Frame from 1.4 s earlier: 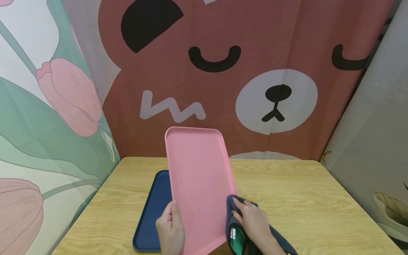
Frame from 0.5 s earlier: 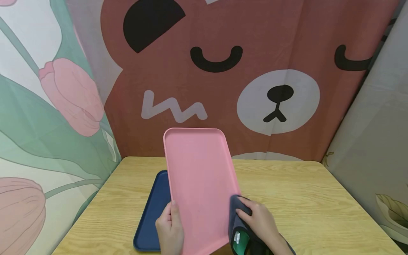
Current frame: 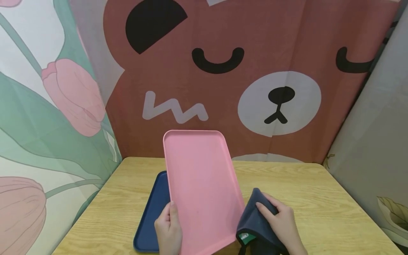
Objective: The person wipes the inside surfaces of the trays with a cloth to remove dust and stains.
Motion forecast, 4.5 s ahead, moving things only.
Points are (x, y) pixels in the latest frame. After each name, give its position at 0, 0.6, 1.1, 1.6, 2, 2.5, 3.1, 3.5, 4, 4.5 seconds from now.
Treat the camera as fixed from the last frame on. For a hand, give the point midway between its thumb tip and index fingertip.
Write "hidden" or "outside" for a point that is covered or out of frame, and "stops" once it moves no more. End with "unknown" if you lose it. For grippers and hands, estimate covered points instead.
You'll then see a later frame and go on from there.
pink plastic tray: (203, 188) (208, 190) (213, 194) (216, 198) (217, 201) (217, 204) (218, 205) (220, 206) stops
dark gray and green cloth: (261, 224) (282, 223) (284, 225) (286, 226) stops
left hand: (178, 206) (183, 206) (187, 208) (189, 207) (190, 206) (189, 209) (191, 208) (192, 209) stops
right hand: (260, 197) (291, 196) (294, 198) (294, 199) (292, 200) stops

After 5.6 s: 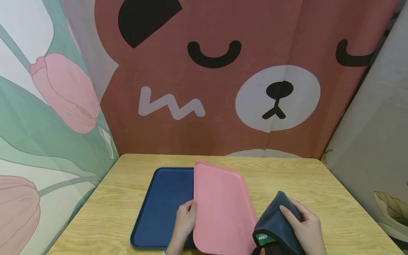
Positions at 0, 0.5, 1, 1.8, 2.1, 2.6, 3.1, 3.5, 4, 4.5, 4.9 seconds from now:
pink plastic tray: (224, 206) (226, 206) (229, 205) (237, 203) (238, 203) (239, 203) (240, 204) stops
left hand: (198, 201) (200, 204) (202, 206) (211, 209) (211, 211) (213, 211) (216, 212) (216, 212) (216, 211) stops

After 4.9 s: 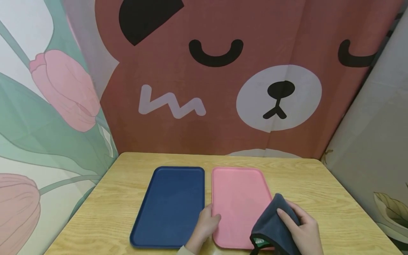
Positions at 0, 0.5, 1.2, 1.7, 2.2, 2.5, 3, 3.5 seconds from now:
left hand: (219, 209) (219, 208) (215, 205) (210, 201) (202, 201) (196, 200) (186, 202) (173, 201)

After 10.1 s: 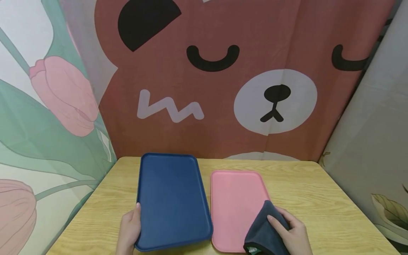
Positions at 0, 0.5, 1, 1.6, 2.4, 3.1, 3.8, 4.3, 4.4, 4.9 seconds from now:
dark blue plastic tray: (172, 200) (186, 196) (197, 194) (212, 198) (222, 203) (232, 204) (242, 207) (249, 209) (251, 210) (256, 211)
dark gray and green cloth: (268, 232) (268, 232) (267, 232) (268, 230) (266, 221) (259, 215) (251, 200) (247, 194) (247, 194) (252, 192)
left hand: (142, 208) (157, 207) (168, 208) (182, 212) (192, 218) (201, 220) (206, 226) (212, 227) (214, 228) (216, 231)
right hand: (271, 209) (272, 210) (271, 210) (271, 208) (269, 196) (258, 188) (249, 170) (239, 163) (239, 163) (244, 160)

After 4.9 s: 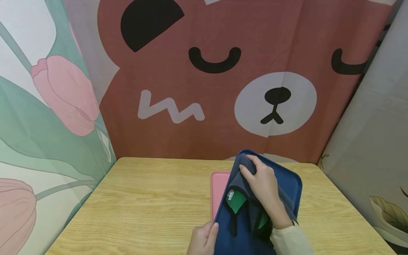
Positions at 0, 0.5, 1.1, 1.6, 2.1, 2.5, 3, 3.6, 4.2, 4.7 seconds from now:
dark blue plastic tray: (257, 212) (257, 211) (254, 208) (250, 206) (245, 203) (242, 200) (241, 200) (239, 199) (241, 202) (242, 204)
dark gray and green cloth: (254, 193) (256, 191) (260, 189) (264, 189) (270, 189) (274, 189) (271, 192) (264, 193) (252, 195) (241, 198)
left hand: (217, 232) (217, 233) (214, 233) (211, 232) (207, 229) (203, 229) (204, 228) (203, 227) (204, 228) (206, 228)
right hand: (245, 161) (248, 159) (255, 159) (260, 159) (268, 158) (275, 159) (271, 162) (263, 163) (246, 164) (231, 168)

